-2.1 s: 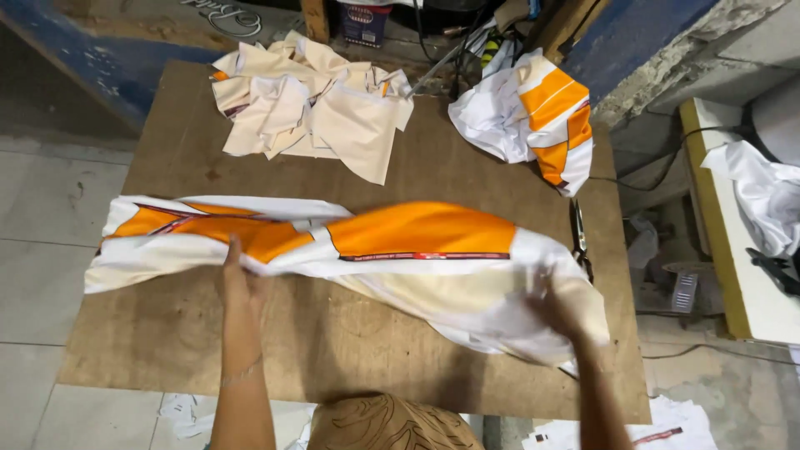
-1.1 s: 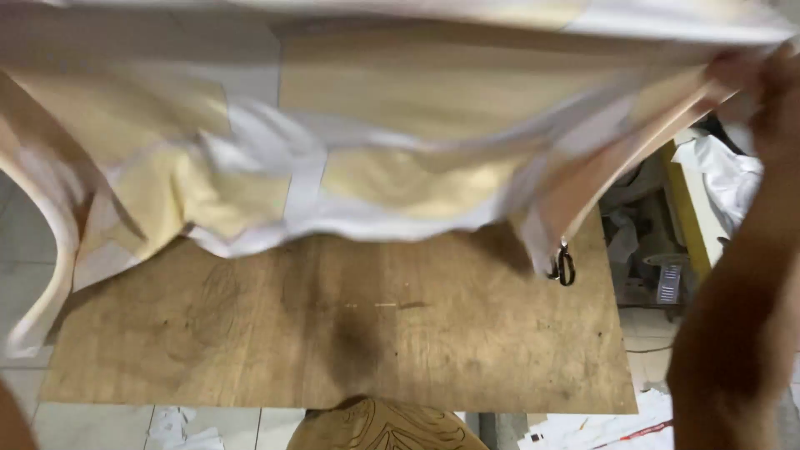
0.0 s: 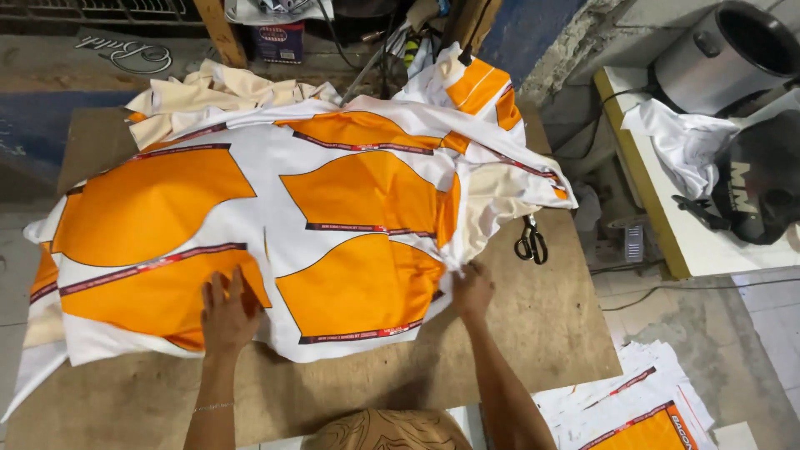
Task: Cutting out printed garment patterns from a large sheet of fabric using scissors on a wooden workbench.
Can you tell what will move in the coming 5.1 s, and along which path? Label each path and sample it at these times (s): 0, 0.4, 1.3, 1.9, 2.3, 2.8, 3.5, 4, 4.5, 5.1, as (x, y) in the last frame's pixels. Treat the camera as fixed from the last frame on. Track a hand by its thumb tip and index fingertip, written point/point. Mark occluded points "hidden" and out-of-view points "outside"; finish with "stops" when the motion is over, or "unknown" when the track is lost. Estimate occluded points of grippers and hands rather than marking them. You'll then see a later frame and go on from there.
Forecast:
large orange and white printed fabric sheet: (300, 231) (293, 233) (333, 256) (302, 269) (291, 276) (289, 275) (283, 282) (278, 278) (291, 272) (290, 276)
black-handled scissors: (530, 238) (530, 238) (562, 291) (474, 302) (404, 430) outside outside outside (228, 426) (205, 363)
left hand: (258, 311)/(234, 272) (249, 334)/(231, 299) (518, 337)/(510, 313) (239, 389)/(190, 366) (315, 412)/(298, 369) (312, 421)/(309, 422) outside/(322, 427) outside/(308, 422) (358, 446)/(337, 394) outside/(354, 410)
right hand: (453, 271)/(461, 267) (546, 265)/(552, 257) (540, 317)/(554, 309) (479, 307)/(490, 296) (432, 420)/(434, 413) outside outside (315, 433)/(326, 447) (305, 376)/(308, 396) (286, 309)/(298, 332)

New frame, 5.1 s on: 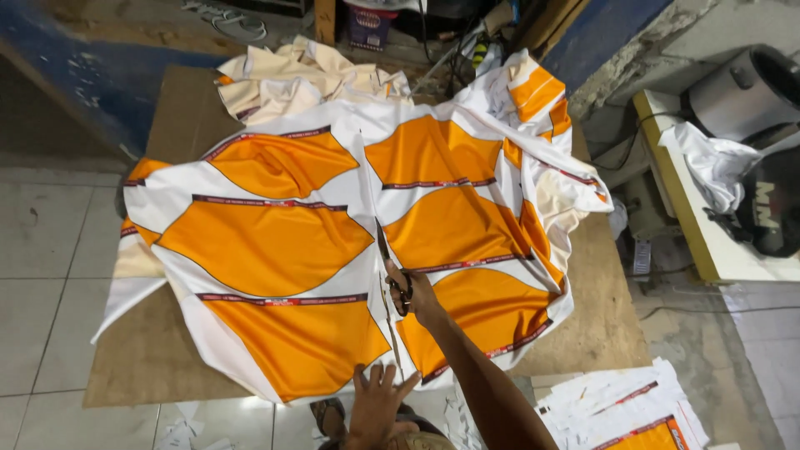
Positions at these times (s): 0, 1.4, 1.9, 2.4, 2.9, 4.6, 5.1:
large orange and white printed fabric sheet: (362, 244) hidden (534, 153) (534, 153) (534, 153) (551, 225) outside
black-handled scissors: (390, 265) (400, 82) (457, 54) (492, 279) (519, 289) (708, 283) (708, 283)
smaller orange and white fabric piece: hidden hidden hidden (234, 218) outside (410, 100) (410, 100)
right hand: (385, 260)/(389, 285) (403, 84)/(376, 120) (441, 68)/(423, 90) (482, 314)/(494, 313) (496, 314)/(507, 311) (660, 173)/(653, 174) outside

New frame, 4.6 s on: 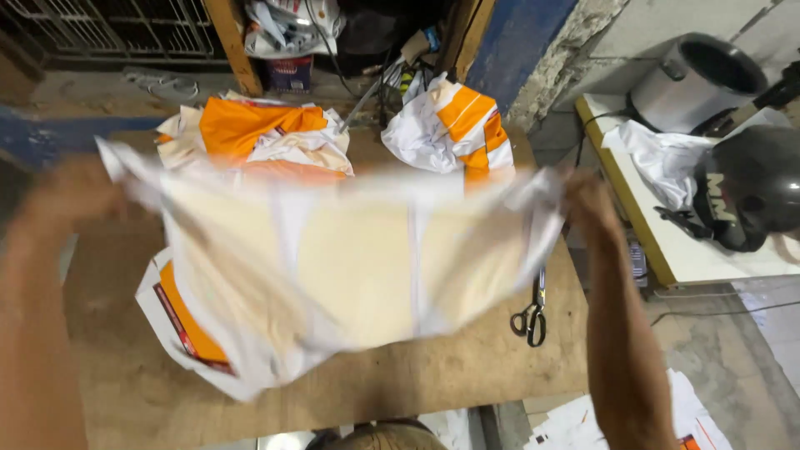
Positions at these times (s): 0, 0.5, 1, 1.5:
large orange and white printed fabric sheet: (350, 262) (328, 26) (319, 214) (351, 235)
left hand: (128, 210)/(132, 214) (20, 250)/(27, 252) (123, 359)/(120, 331) (188, 353)/(198, 337)
right hand: (570, 182)/(565, 183) outside (550, 278)/(548, 267) (505, 313)/(502, 301)

